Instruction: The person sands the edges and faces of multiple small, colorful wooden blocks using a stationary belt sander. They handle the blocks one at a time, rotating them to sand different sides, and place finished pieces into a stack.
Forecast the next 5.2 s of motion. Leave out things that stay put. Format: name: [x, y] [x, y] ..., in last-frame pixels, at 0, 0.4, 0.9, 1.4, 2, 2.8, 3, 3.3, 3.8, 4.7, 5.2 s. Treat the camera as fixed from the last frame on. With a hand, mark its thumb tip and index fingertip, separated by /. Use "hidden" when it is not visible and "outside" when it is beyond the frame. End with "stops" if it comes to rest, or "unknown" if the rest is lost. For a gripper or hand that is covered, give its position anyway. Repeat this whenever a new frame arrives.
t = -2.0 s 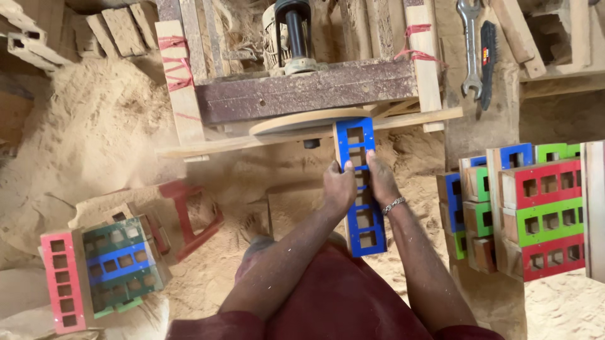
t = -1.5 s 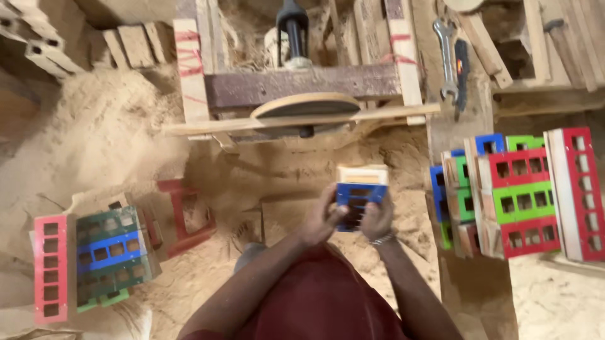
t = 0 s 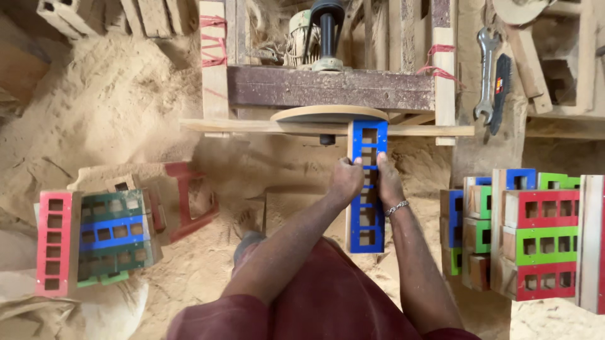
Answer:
blue-faced wooden block with six square holes: [367, 186] [351, 228] [279, 181] [246, 137] [326, 144] [400, 153] [390, 202] [334, 190] [281, 141] [397, 149] [388, 229]
left hand: [358, 161]/[358, 171] [333, 209]/[336, 194] [243, 185]/[236, 177] [218, 142]/[219, 139] [297, 152]/[295, 144] [368, 161]/[365, 151] [349, 209]/[345, 183] [296, 197]/[294, 182] [251, 145]/[254, 141] [374, 150]/[371, 153] [348, 234]/[326, 204]
right hand: [383, 156]/[366, 159] [351, 201]/[352, 193] [347, 184]/[329, 193] [314, 136]/[303, 153] [396, 142]/[379, 152] [469, 161]/[451, 174] [467, 227]/[440, 211] [412, 206]/[389, 201] [349, 140]/[337, 158] [462, 147]/[446, 161] [392, 239]/[406, 219]

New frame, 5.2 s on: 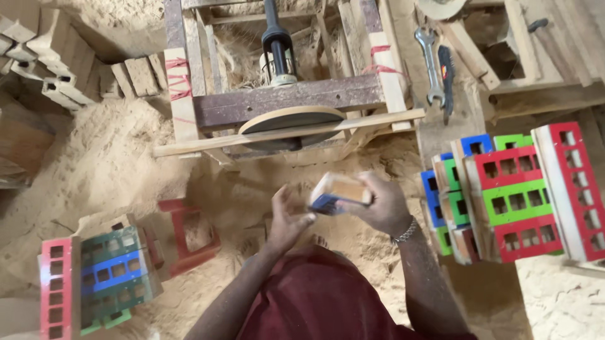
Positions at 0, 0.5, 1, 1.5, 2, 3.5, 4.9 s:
blue-faced wooden block with six square holes: [338, 194] [298, 209] [283, 183] [301, 182] [321, 178] [330, 214] [244, 129]
left hand: [314, 214]/[294, 191] [294, 183]/[297, 180] [267, 150]/[277, 157] [287, 149]/[296, 154] [308, 150]/[313, 153] [312, 219]/[314, 215] [218, 128]/[225, 135]
right hand: [342, 201]/[355, 182] [309, 172]/[299, 171] [287, 140]/[283, 154] [307, 139]/[300, 153] [328, 139]/[319, 153] [313, 215]/[327, 202] [304, 119]/[294, 128]

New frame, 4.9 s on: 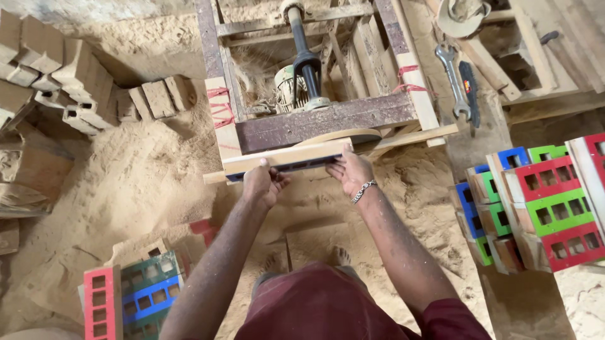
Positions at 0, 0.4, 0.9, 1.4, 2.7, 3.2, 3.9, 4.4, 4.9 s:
blue-faced wooden block with six square holes: [288, 160] [309, 160] [348, 157] [385, 146] [552, 200] outside hidden hidden [597, 198]
red-faced wooden block with six square holes: [100, 310] [100, 310] [100, 310] [100, 310] [100, 310] [100, 310] [95, 307] [162, 277] [326, 251]
left hand: [264, 161]/[272, 168] [288, 156]/[296, 163] [333, 151]/[343, 158] [379, 140]/[387, 148] [344, 255]/[335, 262] [282, 291]/[265, 289] [133, 300]/[106, 312] [173, 275]/[171, 278] [315, 252]/[323, 259]
right hand: [347, 145]/[336, 154] [373, 142]/[359, 152] [416, 135]/[399, 144] [458, 128]/[440, 137] [558, 172]/[568, 162] [543, 143]/[566, 126] [369, 273]/[376, 259] [342, 264]/[344, 251] [371, 266]/[366, 244]

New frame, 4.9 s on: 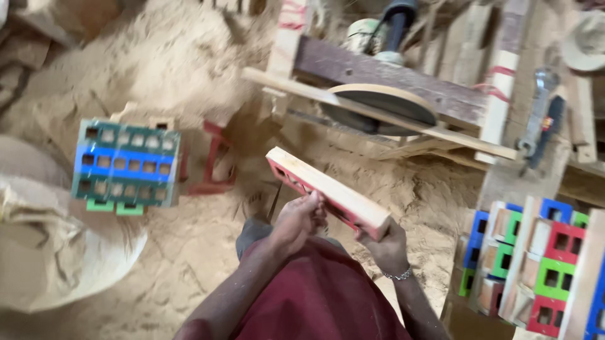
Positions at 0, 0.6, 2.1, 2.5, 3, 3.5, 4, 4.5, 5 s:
red-faced wooden block with six square holes: [327, 193] [348, 138] [468, 163] [419, 210] [329, 106] [356, 103] [429, 140] [472, 208] [368, 192]
left hand: [313, 193]/[317, 203] [303, 134]/[302, 137] [418, 160]/[417, 161] [357, 198]/[359, 182] [289, 108]/[293, 112] [314, 110]/[318, 114] [386, 141]/[388, 152] [370, 210]/[364, 200] [358, 170]/[364, 165]
right hand: [357, 231]/[362, 211] [406, 164]/[386, 162] [535, 184]/[505, 182] [478, 248]/[451, 218] [390, 128]/[370, 141] [413, 129]/[396, 141] [488, 157]/[470, 157] [487, 212]/[486, 211] [384, 174]/[380, 166]

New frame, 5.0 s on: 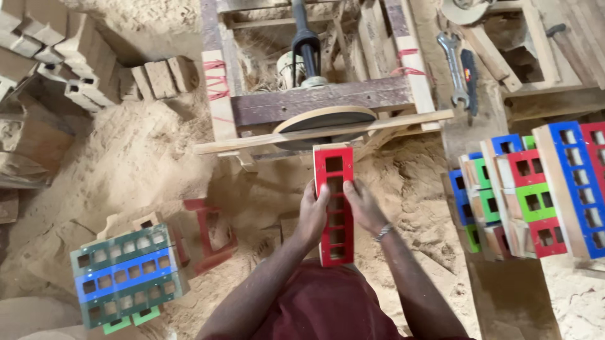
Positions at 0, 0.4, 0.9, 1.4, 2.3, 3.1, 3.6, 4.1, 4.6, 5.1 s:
red-faced wooden block with six square holes: [335, 205] [315, 186] [350, 183] [390, 178] [340, 209] [347, 184] [397, 176] [360, 228] [283, 161] [271, 146]
left hand: [324, 186]/[328, 179] [298, 159]/[309, 165] [336, 157]/[343, 165] [378, 152]/[377, 161] [328, 189]/[334, 184] [331, 155]/[337, 166] [382, 147]/[386, 161] [331, 214]/[330, 204] [248, 171]/[249, 166] [238, 153]/[244, 152]
right hand: [345, 181]/[340, 174] [318, 156]/[311, 163] [355, 152]/[346, 163] [396, 148]/[388, 163] [352, 188]/[344, 186] [354, 152]/[351, 165] [405, 141]/[393, 155] [364, 208]/[371, 192] [343, 156]/[333, 170] [330, 135]/[322, 152]

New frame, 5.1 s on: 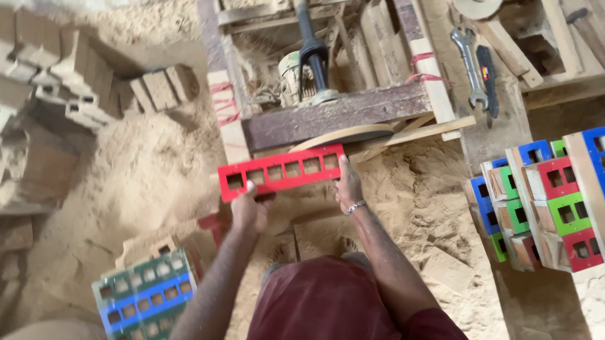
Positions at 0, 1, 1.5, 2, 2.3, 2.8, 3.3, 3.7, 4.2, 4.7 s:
red-faced wooden block with six square holes: [283, 172] [414, 142] [399, 222] [293, 172] [299, 165] [375, 151] [435, 208] [395, 237] [348, 207] [358, 207]
left hand: [250, 182]/[255, 179] [382, 156]/[386, 158] [354, 243]/[348, 224] [264, 186]/[268, 182] [271, 178]/[269, 172] [347, 162]/[354, 168] [374, 227]/[363, 229] [386, 227]/[379, 208] [330, 184]/[339, 189] [342, 179]/[348, 185]
right hand: [344, 155]/[336, 173] [480, 129]/[467, 140] [477, 220]/[450, 209] [353, 156]/[346, 170] [359, 149]/[355, 167] [436, 133]/[428, 150] [465, 208]/[467, 195] [414, 220]/[407, 203] [353, 182]/[341, 189] [364, 177]/[350, 186]

